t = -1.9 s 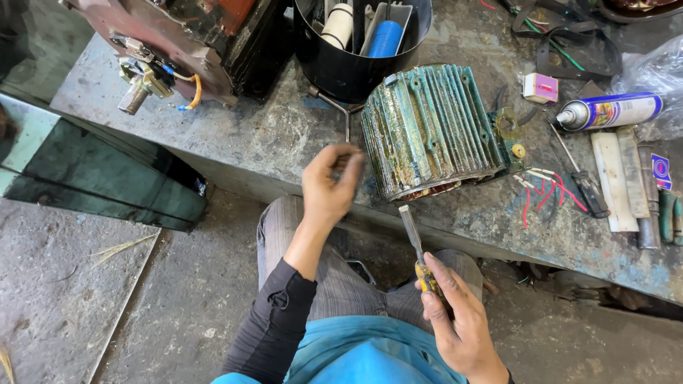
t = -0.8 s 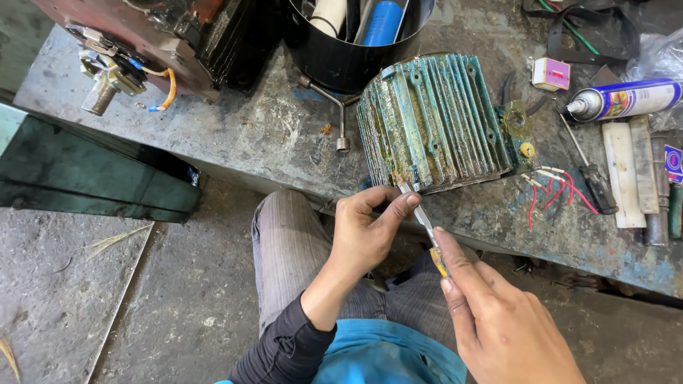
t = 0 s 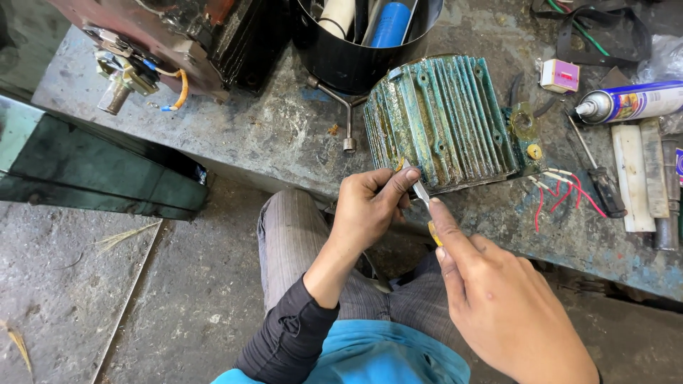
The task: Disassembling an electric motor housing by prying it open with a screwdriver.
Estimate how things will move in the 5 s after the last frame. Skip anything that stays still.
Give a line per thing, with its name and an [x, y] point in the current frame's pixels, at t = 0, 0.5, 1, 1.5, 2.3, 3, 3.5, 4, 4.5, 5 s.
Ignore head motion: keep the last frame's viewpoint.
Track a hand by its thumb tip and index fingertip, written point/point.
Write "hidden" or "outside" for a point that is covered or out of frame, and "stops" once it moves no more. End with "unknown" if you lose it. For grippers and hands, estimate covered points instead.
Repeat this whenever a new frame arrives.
flat chisel-like screwdriver with yellow and grey handle: [435, 229] [425, 191] [477, 269] [434, 277] [412, 274] [390, 261] [399, 268] [400, 274] [398, 271] [399, 251]
left hand: [417, 172]/[403, 206] [406, 135]/[379, 166] [411, 194]/[395, 163] [406, 182]/[398, 177] [387, 194]/[394, 201] [398, 201]/[391, 205] [405, 201]/[393, 205] [407, 207]/[393, 205] [408, 206]/[395, 199] [404, 185]/[392, 184]
right hand: [442, 263]/[432, 202] [430, 219]/[423, 163] [483, 293]/[481, 245] [442, 299]/[437, 257] [419, 302]/[416, 256] [395, 276]/[391, 241] [412, 268]/[378, 301] [415, 271]/[388, 252] [412, 269]/[384, 250] [411, 250]/[385, 249]

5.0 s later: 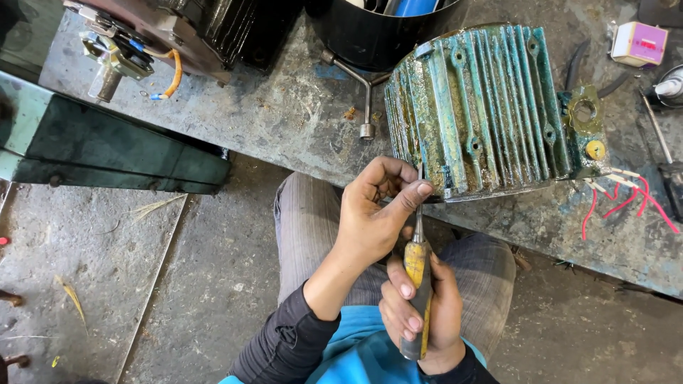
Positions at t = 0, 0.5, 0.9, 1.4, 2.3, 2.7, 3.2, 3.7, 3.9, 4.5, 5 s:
teal finned motor housing: [476, 113] [476, 113] [476, 113] [476, 113] [473, 114] [470, 123] [523, 152] [509, 143] [500, 135] [532, 143] [542, 140]
flat chisel-like screwdriver with yellow and grey handle: [417, 256] [406, 254] [419, 284] [418, 296] outside outside outside outside outside outside [604, 284]
left hand: [426, 186]/[413, 183] [388, 179]/[402, 143] [419, 182]/[415, 160] [413, 241]/[420, 226] [422, 60]/[427, 36] [411, 105]/[405, 75] [522, 274]/[464, 215] [450, 136]/[433, 127] [461, 156]/[434, 144] [556, 224]/[505, 231] [577, 252]/[513, 245]
right hand: [431, 255]/[401, 253] [423, 256]/[392, 231] [437, 289]/[410, 260] [435, 308]/[416, 272] [643, 301]/outside outside outside [669, 211]/outside outside outside [595, 292]/[588, 267]

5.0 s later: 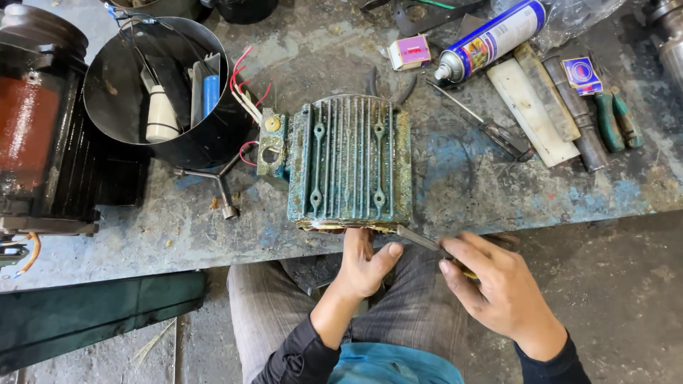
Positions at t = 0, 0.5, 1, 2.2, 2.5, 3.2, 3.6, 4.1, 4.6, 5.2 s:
flat chisel-like screwdriver with yellow and grey handle: [452, 254] [440, 241] [440, 258] [438, 242] [448, 246] [452, 241] [449, 244] [448, 242] [444, 252] [437, 250]
left hand: [400, 241]/[363, 256] [414, 227]/[401, 260] [414, 245]/[364, 261] [399, 234]/[403, 271] [405, 236]/[367, 274] [401, 236]/[371, 272] [403, 234]/[369, 274] [401, 233]/[366, 271] [400, 232]/[367, 271] [401, 232]/[384, 273]
right hand: [445, 265]/[438, 244] [439, 260]/[437, 241] [440, 268]/[438, 255] [438, 264]/[436, 242] [446, 261]/[446, 248] [448, 255]/[441, 238] [448, 261]/[444, 247] [442, 254]/[442, 244] [448, 263]/[451, 260] [431, 261]/[444, 264]

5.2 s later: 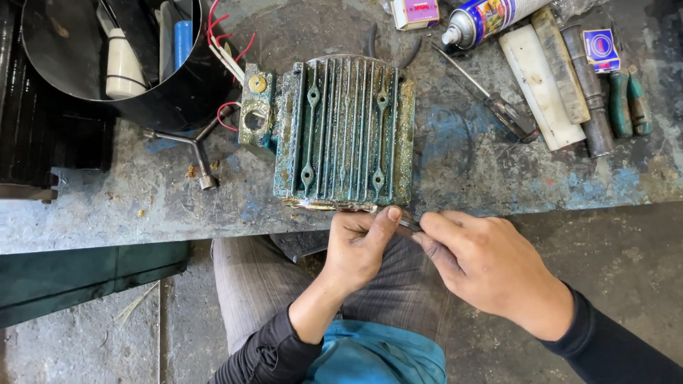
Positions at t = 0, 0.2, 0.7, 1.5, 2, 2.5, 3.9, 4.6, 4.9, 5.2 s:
teal finned motor housing: [345, 132] [343, 132] [333, 133] [332, 138] [341, 132] [340, 134] [335, 138] [340, 137] stops
flat chisel-like screwdriver with yellow and grey handle: [432, 231] [441, 230] [413, 230] [419, 222] [438, 219] [413, 220] [432, 219] [453, 218] [462, 273] [457, 300]
left hand: [396, 212]/[375, 254] [389, 216]/[364, 252] [369, 207]/[370, 247] [373, 206]/[341, 243] [367, 205]/[370, 211] [395, 216]/[388, 218] [379, 216]/[371, 216] [329, 237]/[340, 231] [286, 207]/[271, 123] [342, 213]/[320, 143]
right hand: [424, 243]/[438, 247] [436, 230]/[437, 226] [420, 250]/[416, 237] [405, 237]/[421, 227] [438, 234]/[433, 208] [402, 233]/[413, 229] [402, 220]/[420, 222] [428, 227]/[436, 218] [466, 249]/[465, 220] [460, 270]/[458, 261]

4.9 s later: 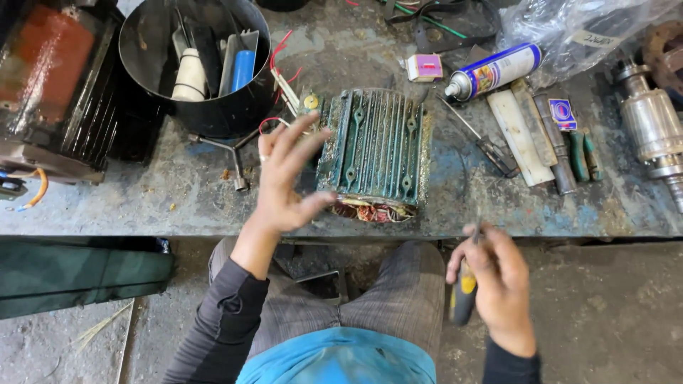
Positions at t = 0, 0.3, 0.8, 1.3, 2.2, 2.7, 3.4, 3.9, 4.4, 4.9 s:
teal finned motor housing: [376, 149] [379, 150] [422, 150] [401, 158] [399, 160] [396, 160] [394, 160] [398, 159] [422, 148] [451, 138]
flat chisel-like screwdriver with yellow and grey handle: [467, 272] [460, 303] [480, 229] [462, 219] [427, 228] [433, 224] [428, 223] [442, 217] [485, 273] [526, 261]
left hand: [334, 198]/[328, 131] [375, 211]/[360, 153] [471, 194]/[447, 163] [427, 210]/[404, 180] [419, 205]/[406, 179] [420, 205]/[407, 177] [415, 211]/[410, 177] [403, 217]/[410, 179] [432, 195]/[468, 162] [475, 190]/[518, 160]
right hand: [471, 252]/[470, 227] [463, 275]/[460, 269] [477, 229]/[475, 246] [460, 217]/[463, 231] [424, 233]/[432, 239] [430, 230]/[433, 235] [424, 228]/[430, 234] [439, 226]/[449, 233] [490, 228]/[482, 232] [544, 212]/[521, 216]

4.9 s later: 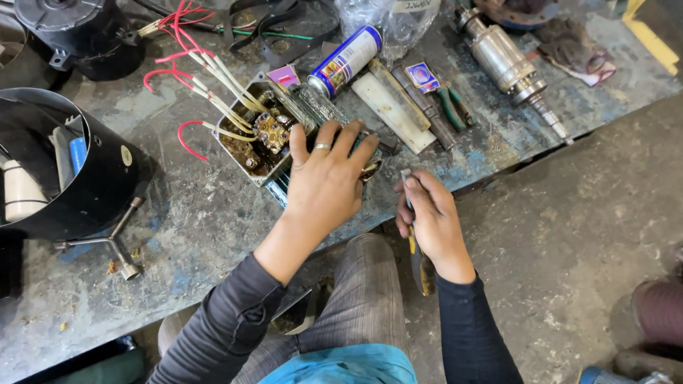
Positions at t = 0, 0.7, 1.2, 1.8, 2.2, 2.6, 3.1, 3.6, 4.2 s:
teal finned motor housing: [309, 144] [329, 130] [322, 130] [320, 132] stops
flat chisel-like screwdriver with yellow and grey handle: [414, 233] [400, 152] [439, 195] [437, 204] [435, 200] [442, 201] [436, 204] stops
left hand: [351, 184]/[371, 143] [357, 175]/[382, 133] [353, 170]/[381, 138] [351, 172]/[376, 140] stops
right hand: [411, 181]/[396, 192] [398, 152]/[391, 156] [397, 153]/[395, 158] [387, 166]/[383, 172] [398, 158]/[398, 163] [402, 156]/[394, 157] [388, 168]/[388, 172] [392, 168]/[388, 172] [392, 171]/[382, 169]

